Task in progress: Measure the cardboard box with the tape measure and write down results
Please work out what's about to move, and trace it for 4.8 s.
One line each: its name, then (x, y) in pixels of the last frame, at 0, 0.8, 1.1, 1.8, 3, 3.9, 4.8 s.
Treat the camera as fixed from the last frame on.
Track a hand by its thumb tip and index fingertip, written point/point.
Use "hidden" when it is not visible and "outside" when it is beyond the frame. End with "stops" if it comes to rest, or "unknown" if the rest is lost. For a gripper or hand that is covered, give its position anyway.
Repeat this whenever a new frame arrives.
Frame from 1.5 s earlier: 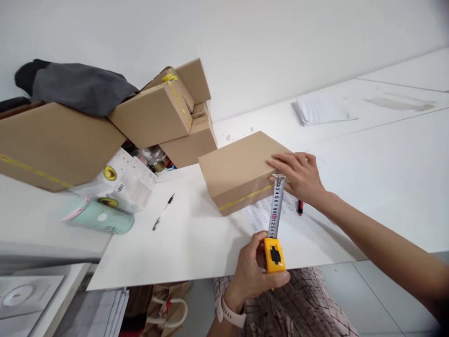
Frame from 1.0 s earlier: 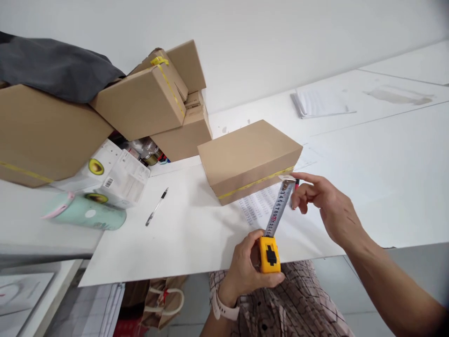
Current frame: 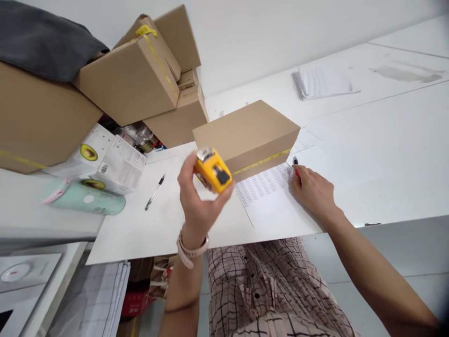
yellow tape measure: (214, 171) (221, 146) stops
red and black pen: (297, 171) (309, 181) (324, 203) (254, 206) (246, 206) (240, 205) (235, 202)
left hand: (235, 186)/(199, 157) (283, 245)/(270, 214) (271, 242)/(266, 219) (269, 245)/(269, 225) stops
right hand: (294, 176)/(292, 168) (303, 182)/(307, 184) (329, 200)/(323, 193) (252, 206)/(259, 210) (255, 208)/(264, 215) stops

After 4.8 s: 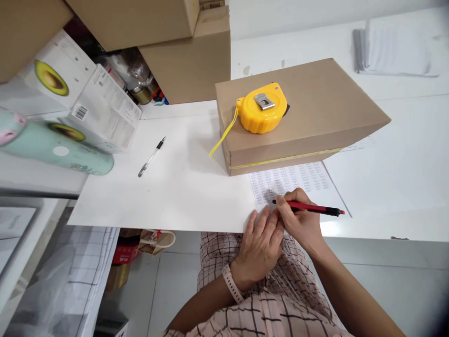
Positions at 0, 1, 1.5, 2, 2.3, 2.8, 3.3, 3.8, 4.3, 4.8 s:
yellow tape measure: (262, 109) (262, 109) (262, 109) (262, 109) (262, 109) (268, 109) (326, 199) (176, 115) (186, 113) (185, 120)
red and black pen: (309, 207) (309, 207) (309, 208) (356, 224) (376, 195) (417, 205) stops
left hand: (278, 237)/(283, 217) (278, 237)/(283, 218) (278, 237)/(283, 218) (280, 237)/(283, 219) (284, 241)/(285, 221) (279, 127)/(275, 88) (372, 241)/(330, 155) (179, 98)/(160, 85) (187, 103)/(176, 94) (198, 115)/(184, 100)
right hand: (277, 196)/(285, 207) (278, 196)/(285, 207) (279, 197)/(287, 207) (313, 191)/(317, 196) (350, 186)/(344, 168) (358, 179)/(353, 162) (430, 195)/(346, 173) outside (333, 79)/(323, 91) (346, 68)/(345, 89)

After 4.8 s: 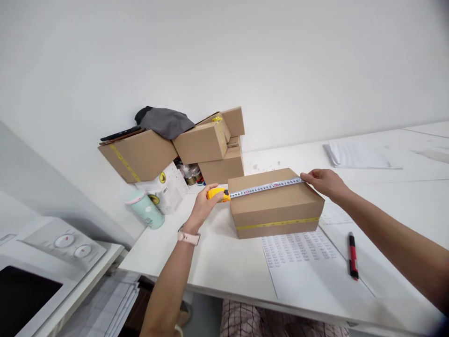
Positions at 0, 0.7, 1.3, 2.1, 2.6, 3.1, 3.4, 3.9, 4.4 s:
cardboard box with yellow tape stripe: (275, 203) (275, 203) (275, 203) (276, 188) (272, 186) stops
yellow tape measure: (218, 195) (326, 280) (273, 275) (236, 216) (303, 286) (307, 290) (304, 276) (300, 232) (297, 268)
left hand: (224, 193)/(219, 187) (334, 283)/(319, 261) (284, 280)/(268, 247) (250, 214)/(239, 204) (324, 301)/(298, 267) (334, 320)/(303, 275) (325, 289)/(296, 249) (316, 229)/(297, 213) (317, 277)/(292, 240)
right hand: (301, 174)/(307, 182) (257, 172)/(266, 176) (291, 151)/(287, 159) (287, 155)/(288, 163) (282, 153)/(282, 164) (276, 155)/(283, 165) (275, 156)/(284, 165) (277, 157)/(285, 166) (275, 162)/(283, 167)

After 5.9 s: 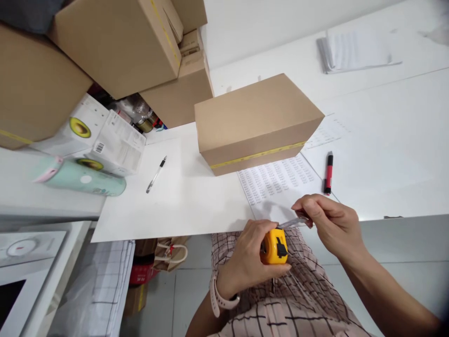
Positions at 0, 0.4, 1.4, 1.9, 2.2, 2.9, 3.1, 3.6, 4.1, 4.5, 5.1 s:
yellow tape measure: (274, 247) (246, 227) (226, 114) (222, 117) stops
red and black pen: (329, 173) (328, 175) (347, 173) (326, 220) (300, 197) (298, 195) stops
left hand: (291, 269)/(279, 227) (258, 236)/(243, 207) (234, 119)/(214, 73) (282, 234)/(282, 215) (280, 228)/(279, 212) stops
right hand: (302, 198)/(295, 209) (320, 163)/(326, 156) (345, 160)/(347, 154) (299, 213)/(296, 199) (266, 192)/(271, 193) (266, 193)/(277, 202) stops

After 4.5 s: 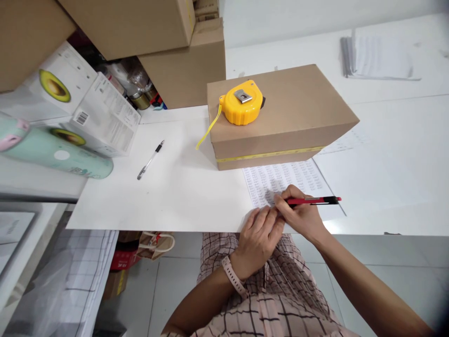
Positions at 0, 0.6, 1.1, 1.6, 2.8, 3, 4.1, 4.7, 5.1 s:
yellow tape measure: (243, 103) (243, 103) (243, 103) (243, 103) (243, 103) (244, 101) (292, 162) (166, 110) (162, 114)
red and black pen: (308, 200) (309, 200) (312, 200) (311, 199) (344, 189) stops
left hand: (280, 231)/(283, 216) (281, 231)/(282, 216) (280, 231)/(282, 217) (280, 231)/(282, 217) (263, 184)/(262, 172) (262, 111)/(251, 65) (350, 195)/(323, 118) (175, 92)/(152, 75) (166, 91)/(159, 93)
right hand: (274, 196)/(286, 207) (275, 196)/(287, 205) (277, 194)/(287, 205) (277, 194)/(287, 205) (359, 176)/(342, 159) (354, 175)/(343, 162) (444, 135)/(340, 144) (408, 22)/(386, 65) (320, 74)/(320, 95)

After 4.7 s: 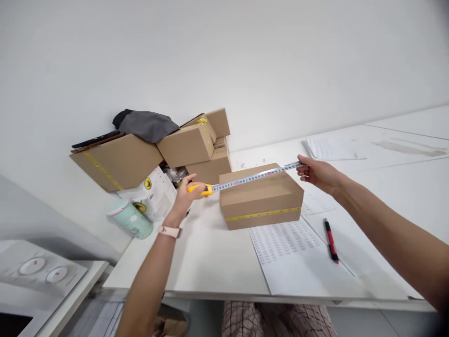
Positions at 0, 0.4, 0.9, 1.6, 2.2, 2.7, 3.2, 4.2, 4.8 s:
cardboard box with yellow tape stripe: (260, 197) (260, 197) (260, 197) (260, 197) (260, 197) (254, 195) (263, 185) stops
yellow tape measure: (200, 190) (196, 191) (204, 190) (292, 275) (292, 262) (221, 238) (226, 214) (295, 264) (292, 233)
left hand: (206, 185)/(197, 177) (201, 182)/(197, 182) (209, 179)/(207, 181) (290, 279)/(287, 254) (281, 249)/(289, 240) (225, 235)/(218, 221) (233, 209)/(225, 199) (306, 271)/(283, 237) (304, 233)/(289, 218)
right hand: (293, 157)/(300, 167) (278, 169)/(285, 177) (271, 172)/(284, 180) (248, 161)/(255, 167) (246, 168)/(255, 171) (293, 175)/(285, 176) (275, 156)/(276, 162) (277, 162)/(261, 160) (280, 164)/(262, 163)

